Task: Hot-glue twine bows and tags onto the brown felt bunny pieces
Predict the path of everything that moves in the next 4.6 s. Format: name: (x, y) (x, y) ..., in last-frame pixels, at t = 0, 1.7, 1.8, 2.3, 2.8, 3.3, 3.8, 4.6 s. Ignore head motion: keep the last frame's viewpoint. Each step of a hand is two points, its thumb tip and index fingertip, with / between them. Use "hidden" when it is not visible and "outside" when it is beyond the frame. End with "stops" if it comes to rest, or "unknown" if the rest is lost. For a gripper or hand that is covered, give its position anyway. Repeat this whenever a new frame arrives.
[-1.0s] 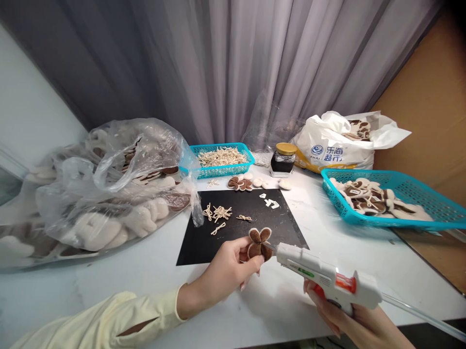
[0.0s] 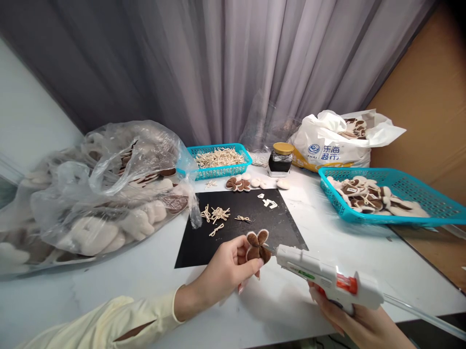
white hot glue gun: (332, 280) hidden (330, 234) (299, 219) stops
brown felt bunny piece: (258, 247) (253, 246) (251, 245) (254, 260) (254, 282) (255, 283) (253, 284) (247, 244)
small twine bow: hidden hidden hidden hidden hidden hidden (205, 220) (244, 247)
left hand: (266, 260)/(260, 256) (255, 260)/(256, 253) (253, 258)/(255, 252) (253, 276)/(252, 272) (250, 304)/(255, 291) (248, 305)/(255, 295) (249, 305)/(253, 297) (256, 254)/(254, 249)

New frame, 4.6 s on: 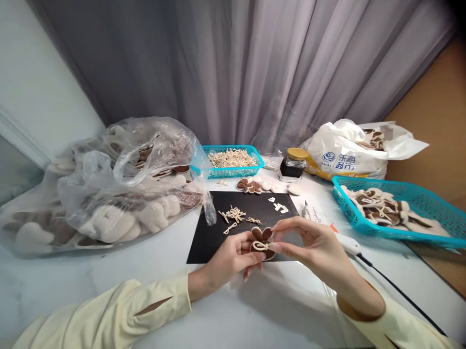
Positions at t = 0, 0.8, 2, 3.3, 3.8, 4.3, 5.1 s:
brown felt bunny piece: (262, 243) (266, 247) (267, 246) (268, 240) (277, 237) (283, 238) (283, 238)
small twine bow: (261, 246) (265, 243) (265, 240) (265, 235) (271, 231) (275, 234) (275, 234)
left hand: (272, 255)/(268, 249) (271, 254)/(269, 253) (263, 238)/(265, 249) (251, 225)/(252, 222) unknown
right hand: (274, 244)/(275, 232) (276, 243)/(275, 237) (278, 240)/(273, 242) (278, 236)/(275, 235) (284, 230)/(274, 231) (303, 213)/(293, 209) (306, 221)/(293, 217)

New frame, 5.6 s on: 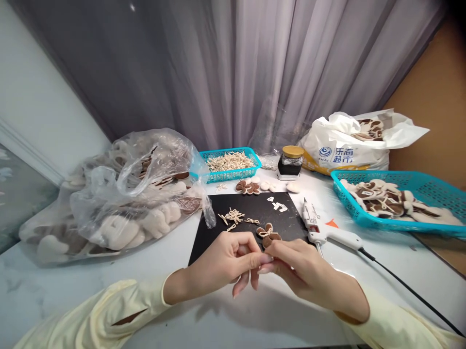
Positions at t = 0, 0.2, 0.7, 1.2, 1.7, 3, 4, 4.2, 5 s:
left hand: (270, 255)/(258, 268) (271, 252)/(265, 263) (260, 231)/(278, 240) (268, 244)/(267, 271) (277, 258)/(267, 284) (267, 250)/(265, 268) (264, 249)/(266, 268) (263, 249)/(265, 266) (261, 247)/(265, 262)
right hand: (268, 261)/(274, 278) (274, 259)/(276, 282) (286, 232)/(267, 231) (266, 248)/(259, 253) (273, 259)/(275, 273) (282, 258)/(261, 245) (287, 255)/(266, 245) (284, 254)/(264, 245) (280, 248)/(264, 234)

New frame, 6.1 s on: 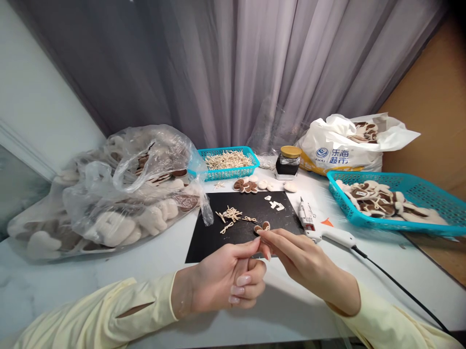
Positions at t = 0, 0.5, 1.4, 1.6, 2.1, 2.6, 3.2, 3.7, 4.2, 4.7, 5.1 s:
left hand: (258, 241)/(267, 260) (260, 244)/(266, 259) (261, 208)/(271, 225) (258, 218)/(267, 239) (244, 238)/(240, 246) (238, 251)/(263, 240) (226, 219)/(230, 231) (255, 239)/(250, 260) (198, 209)/(205, 209) (264, 226)/(267, 236) (267, 239)/(263, 261)
right hand: (279, 245)/(257, 234) (280, 236)/(268, 229) (259, 227)/(246, 234) (257, 231)/(251, 237) (259, 251)/(244, 244) (251, 258)/(236, 265) (264, 258)/(242, 253) (257, 251)/(240, 245) (282, 221)/(258, 240) (277, 230)/(251, 273) (267, 243)/(248, 286)

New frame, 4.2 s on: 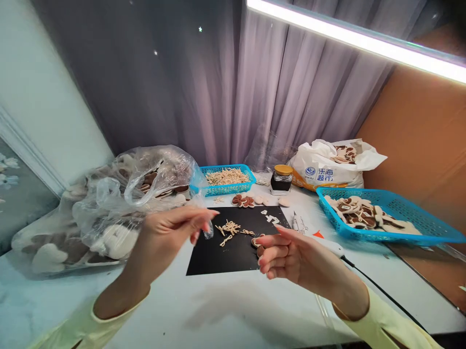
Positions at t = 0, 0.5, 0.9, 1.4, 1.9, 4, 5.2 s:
brown felt bunny piece: (258, 246) (258, 246) (258, 246) (258, 246) (258, 246) (258, 246) (269, 238)
left hand: (210, 216)/(215, 217) (263, 231)/(266, 241) (266, 241)/(263, 261) (265, 246)/(260, 268) (249, 236)/(246, 253) unknown
right hand: (278, 228)/(258, 244) (274, 235)/(253, 271) (266, 245)/(251, 281) (269, 243)/(251, 288) (266, 245)/(247, 283) unknown

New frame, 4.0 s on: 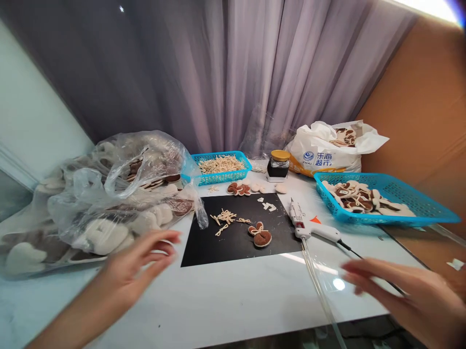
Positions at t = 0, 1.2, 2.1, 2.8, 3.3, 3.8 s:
brown felt bunny piece: (261, 236) (265, 229) (248, 215) (250, 229) stops
small twine bow: (258, 232) (262, 225) (245, 213) (248, 225) stops

